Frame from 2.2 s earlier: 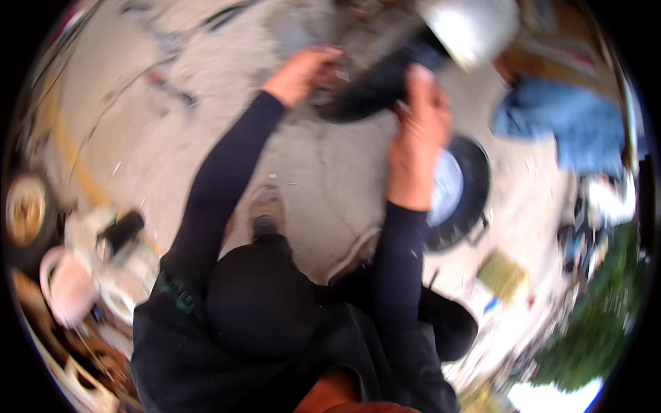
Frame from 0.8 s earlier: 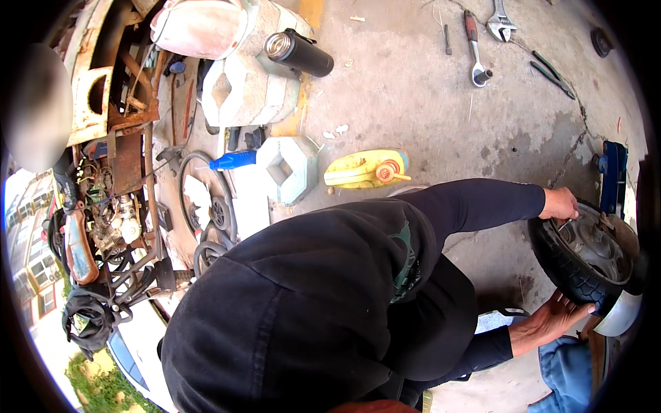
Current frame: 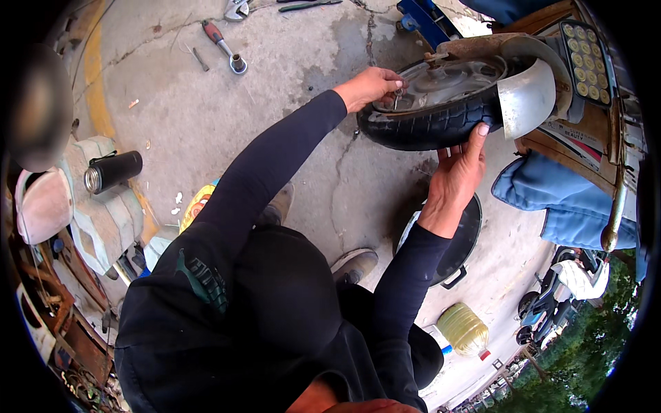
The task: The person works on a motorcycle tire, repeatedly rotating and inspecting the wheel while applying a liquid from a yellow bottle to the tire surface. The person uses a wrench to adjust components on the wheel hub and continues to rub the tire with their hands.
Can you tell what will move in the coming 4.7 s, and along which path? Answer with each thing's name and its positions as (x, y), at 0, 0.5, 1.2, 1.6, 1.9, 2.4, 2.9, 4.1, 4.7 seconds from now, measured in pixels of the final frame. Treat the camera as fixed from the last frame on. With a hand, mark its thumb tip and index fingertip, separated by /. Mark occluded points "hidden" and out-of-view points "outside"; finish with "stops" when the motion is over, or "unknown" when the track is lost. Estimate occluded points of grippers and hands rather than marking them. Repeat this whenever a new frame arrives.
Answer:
yellow detergent bottle with orange pump: (198, 205) (198, 205) (198, 205) (198, 205) (198, 205) (198, 205) hidden (221, 170) (425, 184)
motorcycle wheel with black tire: (434, 103) (434, 104) (433, 103) (433, 105) (433, 105) (432, 105) (432, 103) (445, 125) (449, 123)
small thin metal tool: (396, 99) (395, 100) (394, 98) (395, 95) (395, 96) (393, 97) (390, 63) hidden hidden
left hand: (402, 83)/(406, 86) (399, 86)/(399, 85) (397, 88)/(403, 88) (400, 89)/(402, 87) (402, 91)/(405, 88) (398, 88)/(398, 87) (390, 62)/(394, 62) (220, 209)/(212, 206) (402, 222)/(408, 199)
right hand: (486, 126)/(469, 120) (482, 127)/(466, 122) (488, 129)/(470, 124) (485, 128)/(469, 124) (489, 128)/(471, 123) (487, 127)/(470, 121) (482, 126)/(467, 123) (457, 110)/(434, 111) (418, 196)/(422, 180)

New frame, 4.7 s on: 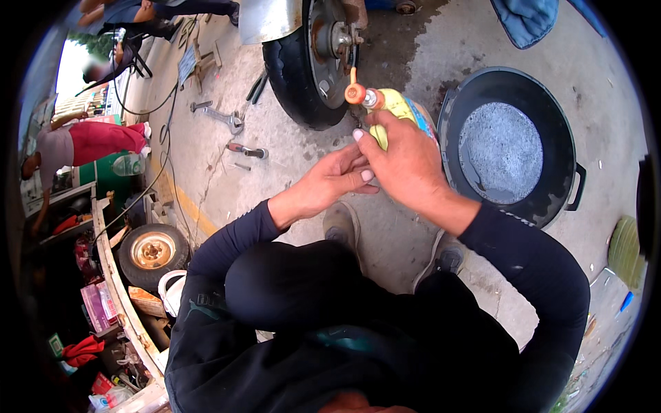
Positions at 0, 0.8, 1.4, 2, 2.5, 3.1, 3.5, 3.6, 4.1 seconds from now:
yellow detergent bottle with orange pump: (401, 116) (371, 78) (378, 81) (375, 82) (375, 80) (377, 82) (372, 90) (376, 97) (379, 99)
left hand: (369, 173)/(380, 145) (304, 85)/(262, 54) (318, 77)/(263, 47) (314, 70)/(261, 40) (316, 71)/(262, 39) (313, 72)/(258, 40) (310, 68)/(263, 37) stops
right hand: (363, 138)/(378, 118) (351, 65)/(363, 54) (312, 46)/(337, 60) (319, 34)/(330, 54) (319, 35)/(340, 57) (322, 36)/(354, 55) (316, 59)/(344, 74) (315, 70)/(345, 80) (321, 63)/(356, 80)

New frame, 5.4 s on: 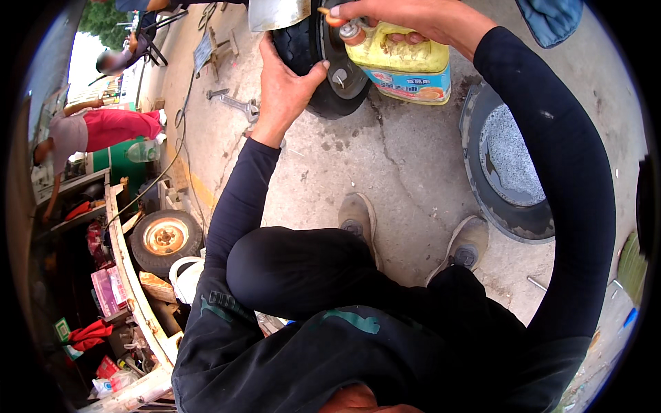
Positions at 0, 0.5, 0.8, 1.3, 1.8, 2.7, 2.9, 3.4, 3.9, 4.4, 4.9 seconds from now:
yellow detergent bottle with orange pump: (401, 64) (402, 59) (406, 51) (397, 60) (387, 76) (404, 62) (405, 59) (401, 59) (397, 111) (399, 80) (400, 72)
right hand: (343, 8)/(348, 28) (333, 21)/(361, 38) (340, 8)/(370, 28) (337, 17)/(356, 37) (333, 13)/(355, 40) (338, 4)/(364, 29) (339, 6)/(373, 27) (334, 10)/(372, 29) (341, 73)/(375, 76) (342, 29)/(376, 49) (334, 18)/(365, 40)

